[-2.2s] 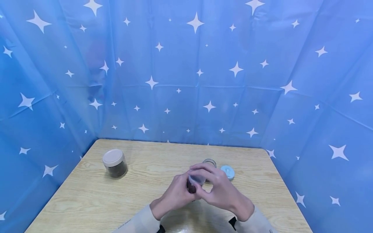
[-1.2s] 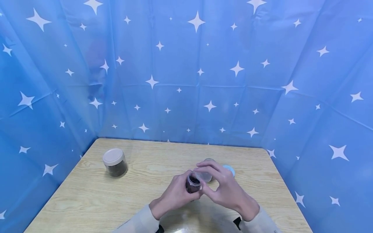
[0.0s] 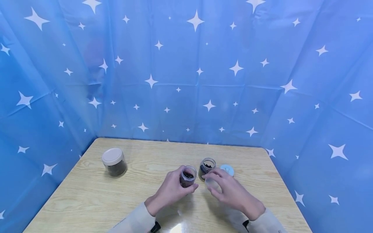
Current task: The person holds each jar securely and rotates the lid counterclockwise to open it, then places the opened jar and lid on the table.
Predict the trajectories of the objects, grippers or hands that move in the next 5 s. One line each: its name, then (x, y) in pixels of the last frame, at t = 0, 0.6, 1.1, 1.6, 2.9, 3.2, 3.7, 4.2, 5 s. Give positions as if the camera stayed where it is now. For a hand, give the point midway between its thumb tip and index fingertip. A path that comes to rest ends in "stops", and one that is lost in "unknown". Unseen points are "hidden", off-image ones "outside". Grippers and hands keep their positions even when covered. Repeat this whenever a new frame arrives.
small translucent lid: (212, 183) (208, 188) (206, 190) stops
left hand: (200, 181) (199, 178) (198, 179) (199, 179) (204, 182) (204, 182) (206, 183) (206, 184) (189, 177)
right hand: (210, 182) (208, 189) (207, 193) (207, 194) (215, 181) (215, 180) (215, 179) (216, 176) (213, 173)

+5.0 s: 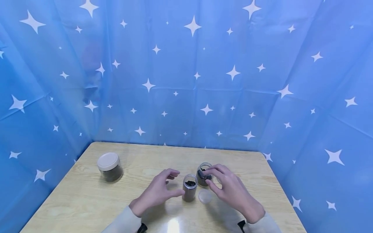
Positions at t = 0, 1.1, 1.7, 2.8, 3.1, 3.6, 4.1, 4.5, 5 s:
wide clear jar with dark contents: (112, 172) (112, 172) (112, 172) (112, 171) (112, 171) (117, 169) (127, 168) (139, 166) (158, 167)
wide beige lid: (108, 161) (108, 161) (108, 161) (108, 161) (109, 161) (114, 160) (125, 158) (139, 156) (159, 155)
left hand: (186, 182) (131, 159) (113, 159) (115, 166) (115, 166) (122, 166) (133, 163) (147, 161) (167, 161)
right hand: (210, 177) (197, 176) (188, 177) (175, 183) (175, 183) (179, 180) (185, 176) (190, 173) (192, 167)

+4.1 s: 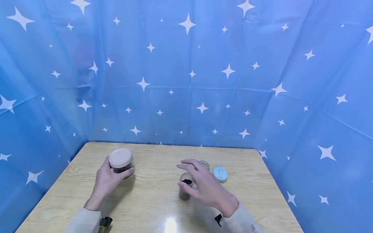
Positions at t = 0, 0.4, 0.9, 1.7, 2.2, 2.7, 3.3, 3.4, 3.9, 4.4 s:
wide clear jar with dark contents: (122, 168) (135, 166) (154, 166) (173, 166) (179, 167) (179, 164) (182, 165) (182, 166) (184, 168) (184, 170)
wide beige lid: (121, 158) (135, 155) (155, 154) (176, 153) (181, 155) (183, 152) (186, 153) (186, 153) (188, 156) (188, 158)
left hand: (129, 162) (143, 161) (163, 160) (184, 160) (190, 161) (191, 158) (194, 159) (194, 159) (199, 163) (199, 165)
right hand: (181, 175) (187, 171) (188, 165) (187, 157) (182, 155) (182, 151) (183, 153) (183, 153) (185, 157) (185, 160)

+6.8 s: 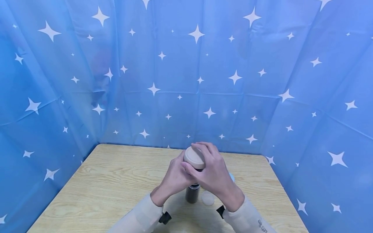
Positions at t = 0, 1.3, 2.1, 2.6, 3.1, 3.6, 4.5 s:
wide clear jar with dark contents: (193, 169) (194, 170) (194, 171) (193, 170) (193, 170) (193, 170) (195, 176)
left hand: (203, 162) (204, 165) (206, 165) (203, 165) (202, 164) (203, 165) (207, 171)
right hand: (192, 155) (193, 159) (193, 160) (192, 155) (191, 155) (191, 156) (195, 165)

